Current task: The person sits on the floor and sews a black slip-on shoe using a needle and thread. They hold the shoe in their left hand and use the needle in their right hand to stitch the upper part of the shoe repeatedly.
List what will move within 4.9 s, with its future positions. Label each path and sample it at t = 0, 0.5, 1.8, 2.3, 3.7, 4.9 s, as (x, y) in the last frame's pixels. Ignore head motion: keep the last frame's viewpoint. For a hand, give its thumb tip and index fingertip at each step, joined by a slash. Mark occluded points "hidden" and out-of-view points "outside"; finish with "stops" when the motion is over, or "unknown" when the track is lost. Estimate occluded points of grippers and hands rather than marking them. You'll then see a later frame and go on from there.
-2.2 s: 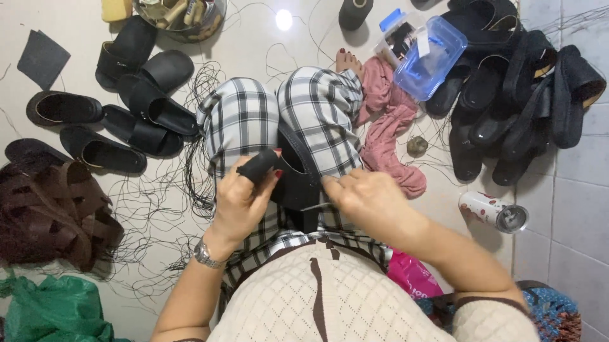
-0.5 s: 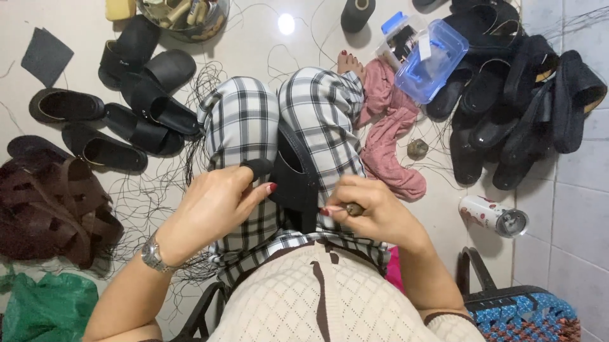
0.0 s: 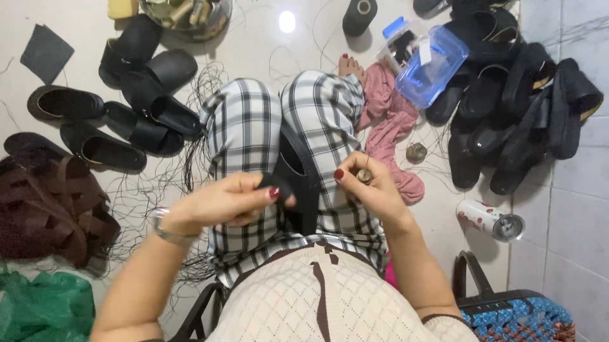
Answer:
wooden-handled sewing awl: (364, 176) (352, 167) (344, 187) (320, 183) (318, 190) (353, 214)
left hand: (273, 184)/(274, 206) (268, 129)/(285, 122) (296, 147)/(281, 137) (297, 139)/(282, 130) (280, 182)/(287, 175) (281, 155)/(291, 149)
right hand: (337, 172)/(338, 176) (330, 156)/(331, 165) (352, 203)/(325, 170) (337, 197)/(322, 169) (311, 192)/(316, 179) (360, 218)/(347, 207)

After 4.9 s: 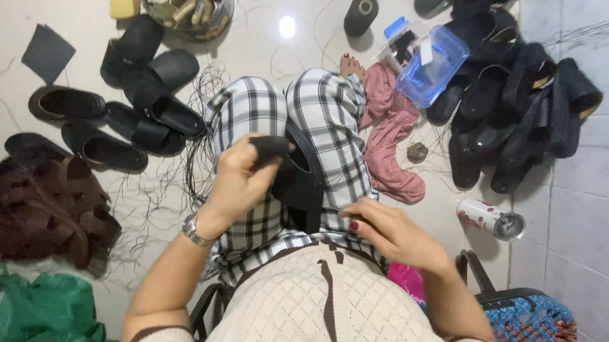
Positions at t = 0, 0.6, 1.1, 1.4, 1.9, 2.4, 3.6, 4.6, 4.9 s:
black slip-on shoe: (301, 181) (297, 178) (296, 180) (292, 178) (292, 178) (292, 178) (287, 180) stops
wooden-handled sewing awl: (350, 217) (352, 191) (346, 193) (342, 194) (335, 195) (340, 197) (327, 190) (322, 185) (316, 185)
left hand: (278, 160)/(287, 154) (277, 167)/(282, 154) (268, 171)/(275, 169) (129, 153)/(126, 142) (257, 191)/(246, 214) (266, 141)/(282, 133) (288, 161)/(267, 152) (299, 158)/(281, 138) (298, 151)/(280, 133)
right hand: (357, 220)/(344, 209) (360, 189)/(346, 178) (372, 180)/(364, 171) (592, 186)/(599, 175) (318, 192)/(319, 182) (317, 183)/(316, 190) (347, 203)/(317, 177) (346, 205)/(325, 181) (329, 202)/(315, 184)

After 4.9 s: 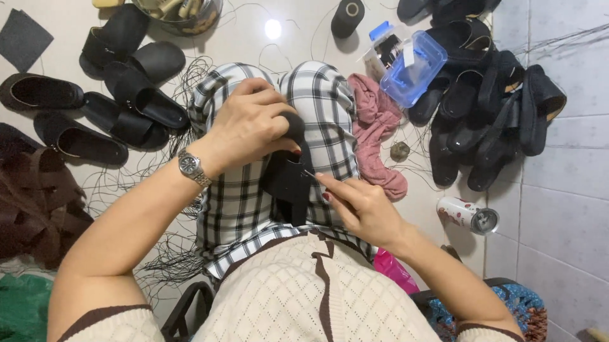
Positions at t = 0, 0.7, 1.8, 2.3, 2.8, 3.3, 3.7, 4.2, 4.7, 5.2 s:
black slip-on shoe: (288, 174) (293, 177) (294, 171) (300, 174) (292, 174) (311, 181) (289, 167) (294, 173) (297, 175) (291, 173)
wooden-handled sewing awl: (318, 179) (330, 188) (311, 182) (318, 184) (309, 178) (344, 199) (332, 192) (317, 183) (318, 189) (316, 190)
left hand: (301, 145)/(284, 126) (284, 149)/(265, 146) (278, 161)/(279, 157) (279, 168)/(282, 161) (278, 165)/(278, 162) (279, 179)/(282, 175) (195, 196)/(189, 193) (263, 175)/(255, 178) (286, 166)/(290, 162) (283, 155)/(276, 159)
right hand: (330, 196)/(317, 178) (324, 192)/(326, 163) (307, 186)/(307, 170) (316, 190)/(316, 175) (306, 187)/(306, 172) (350, 219)/(345, 196) (323, 189)/(311, 164) (320, 193)/(313, 172) (315, 192)/(313, 179) (311, 191)/(310, 179)

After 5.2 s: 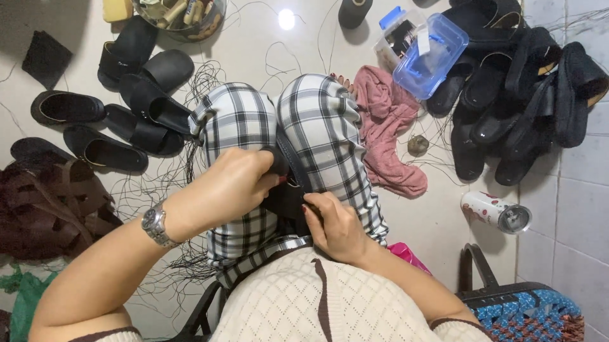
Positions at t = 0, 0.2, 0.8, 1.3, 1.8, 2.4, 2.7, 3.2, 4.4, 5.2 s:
wooden-handled sewing awl: (311, 206) (311, 206) (309, 204) (314, 204) (335, 200) (363, 195) (342, 202) (568, 174) (355, 179) (366, 163)
left hand: (273, 176)/(268, 179) (273, 176)/(269, 179) (275, 176)/(268, 178) (274, 175)/(269, 178) (283, 186)/(288, 186) (275, 181)/(281, 168) (276, 175)/(279, 162) (122, 153)/(117, 157) (261, 199)/(248, 218) (249, 131)/(266, 128)
right hand: (306, 207)/(305, 195) (305, 207)/(304, 195) (306, 207)/(304, 194) (308, 206)/(308, 193) (368, 236)/(355, 211) (342, 212)/(344, 212) (355, 204)/(340, 193) (553, 159)/(562, 146) (331, 178)/(335, 181) (346, 157)/(348, 155)

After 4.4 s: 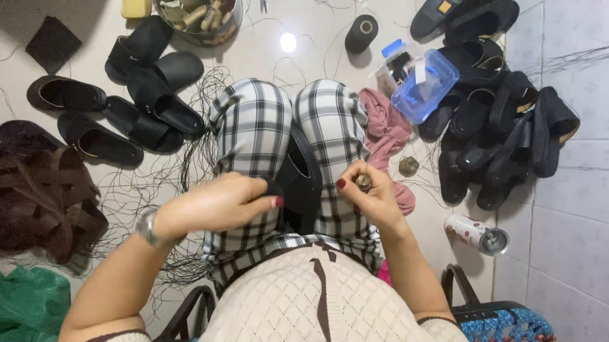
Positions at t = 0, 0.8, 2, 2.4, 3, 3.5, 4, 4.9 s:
wooden-handled sewing awl: (363, 181) (375, 166) hidden (324, 176) (322, 179) (322, 192) (322, 193) (341, 194)
left hand: (274, 191)/(257, 209) (273, 122)/(290, 121) (308, 147)/(291, 134) (315, 147)/(296, 128) (311, 142)/(293, 124) (293, 160)/(279, 159) (290, 201)/(294, 192) (289, 179)/(295, 174)
right hand: (340, 178)/(343, 182) (357, 159)/(359, 157) (359, 199)/(331, 164) (348, 194)/(328, 176) (324, 186)/(319, 171) (322, 199)/(328, 195) (318, 196)/(321, 181) (371, 225)/(361, 199)

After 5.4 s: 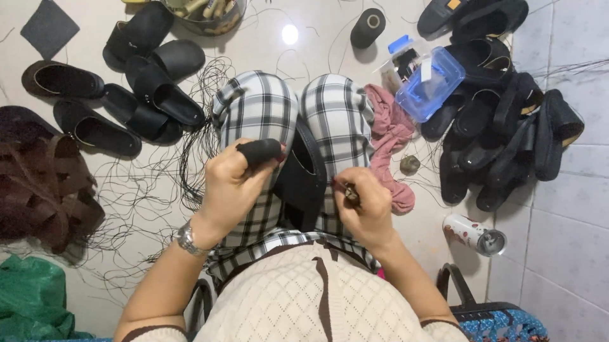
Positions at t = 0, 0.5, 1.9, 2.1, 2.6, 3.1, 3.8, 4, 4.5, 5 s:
wooden-handled sewing awl: (351, 194) (349, 190) (344, 191) (342, 180) (323, 168) (383, 176) (341, 193) (341, 192) (324, 185) (323, 185)
left hand: (277, 160)/(281, 152) (277, 158)/(281, 151) (278, 141)/(295, 138) (265, 121)/(282, 113) (295, 190)/(296, 193) (204, 196)/(211, 203) (296, 163)/(279, 150) (296, 159)/(285, 144) (307, 154)/(297, 137) (308, 153)/(298, 138)
right hand: (340, 184)/(339, 177) (351, 189)/(341, 178) (320, 183)/(320, 187) (315, 170)/(317, 173) (312, 157)/(312, 127) (365, 182)/(364, 152) (343, 203)/(319, 178) (343, 203)/(320, 175) (339, 206)/(323, 175) (333, 207)/(324, 181)

